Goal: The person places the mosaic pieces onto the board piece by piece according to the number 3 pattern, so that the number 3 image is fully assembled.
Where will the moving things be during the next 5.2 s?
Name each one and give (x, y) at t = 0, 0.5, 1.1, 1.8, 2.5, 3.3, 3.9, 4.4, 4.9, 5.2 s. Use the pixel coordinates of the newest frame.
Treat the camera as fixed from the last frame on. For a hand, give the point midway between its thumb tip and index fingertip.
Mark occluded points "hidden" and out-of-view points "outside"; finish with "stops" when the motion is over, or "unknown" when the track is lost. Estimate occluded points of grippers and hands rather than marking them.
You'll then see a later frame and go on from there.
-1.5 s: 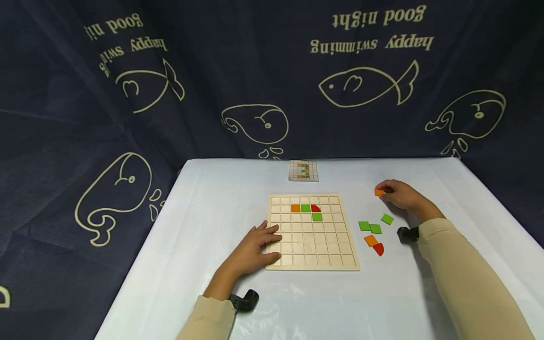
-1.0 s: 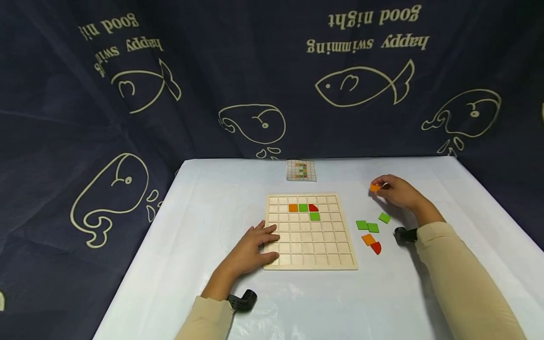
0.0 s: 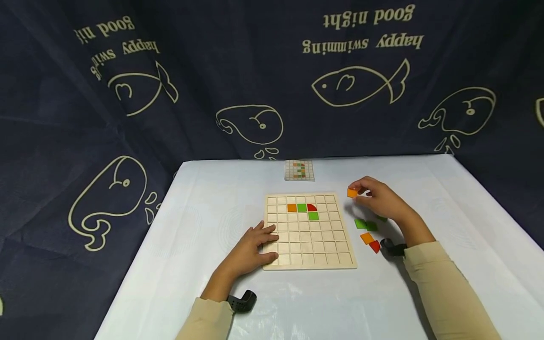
orange square tile: (352, 193) (340, 203) (326, 213) (319, 222) (315, 225) stops
right hand: (354, 195) (341, 205) (326, 215) (319, 224) (316, 227) (319, 224) (348, 220) (361, 224) stops

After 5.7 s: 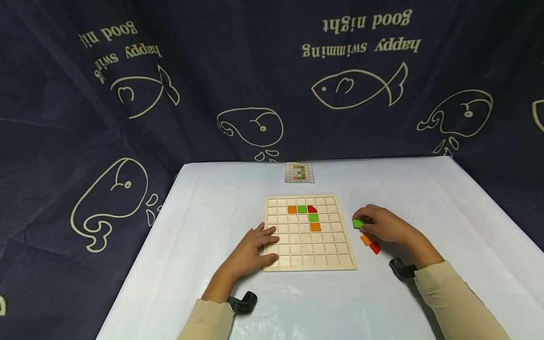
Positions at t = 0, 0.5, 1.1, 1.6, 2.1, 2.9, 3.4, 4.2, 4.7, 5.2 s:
green square tile: (358, 224) (344, 220) (326, 219) (314, 219) (307, 223) (303, 227) stops
right hand: (359, 225) (345, 222) (326, 220) (316, 221) (307, 223) (303, 228) (304, 228) (320, 218) (356, 214) (378, 217)

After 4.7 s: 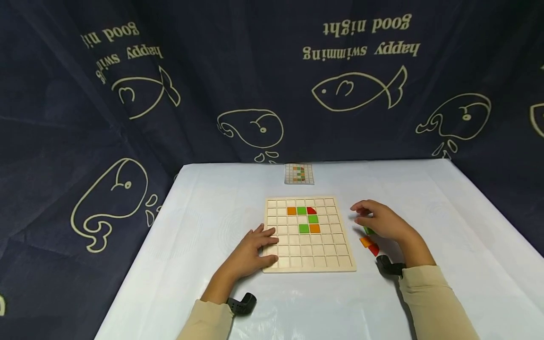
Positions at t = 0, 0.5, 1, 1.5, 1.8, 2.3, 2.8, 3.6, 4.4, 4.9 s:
green square tile: (381, 219) (381, 219) (382, 219) (382, 220) (382, 221) (382, 221) (369, 216) (335, 221) (323, 231) (317, 236)
right hand: (355, 216) (377, 218) (383, 221) (383, 222) (383, 223) (383, 223) (370, 217) (337, 223) (324, 233) (318, 237)

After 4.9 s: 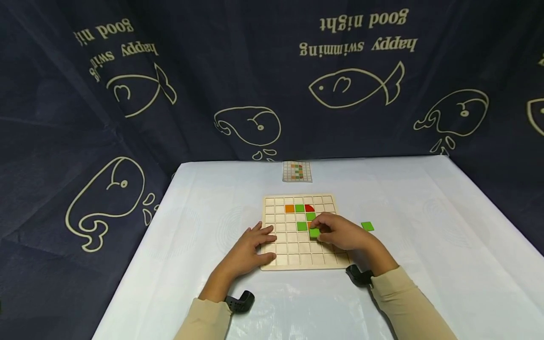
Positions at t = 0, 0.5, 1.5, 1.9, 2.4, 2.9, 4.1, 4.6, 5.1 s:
green square tile: (367, 226) (367, 226) (367, 226) (367, 226) (367, 226) (367, 226) (364, 225) (348, 225) (324, 232)
right hand: (316, 234) (316, 237) (332, 222) (359, 219) (368, 223) (369, 227) (365, 227) (349, 227) (325, 234)

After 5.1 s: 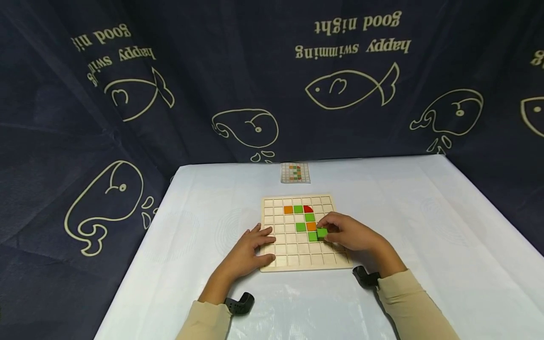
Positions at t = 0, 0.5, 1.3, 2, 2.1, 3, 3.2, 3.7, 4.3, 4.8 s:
green square tile: (322, 232) (310, 239) (304, 246) stops
right hand: (323, 234) (310, 241) (304, 248) (306, 245) (309, 243) (361, 234) (364, 238) (362, 240) stops

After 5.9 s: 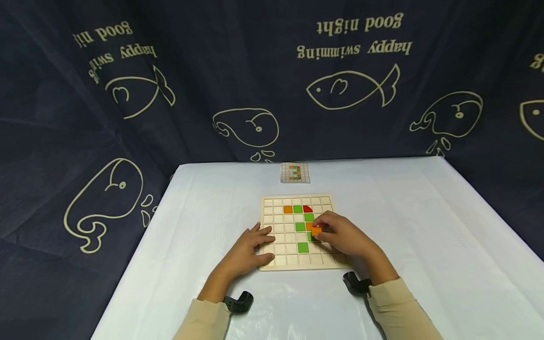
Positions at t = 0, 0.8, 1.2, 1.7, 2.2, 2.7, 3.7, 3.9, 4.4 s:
orange square tile: (316, 231) (290, 241) (291, 244) stops
right hand: (316, 234) (289, 243) (290, 247) (290, 250) (290, 250) (300, 241) (366, 242) (367, 247) (369, 249)

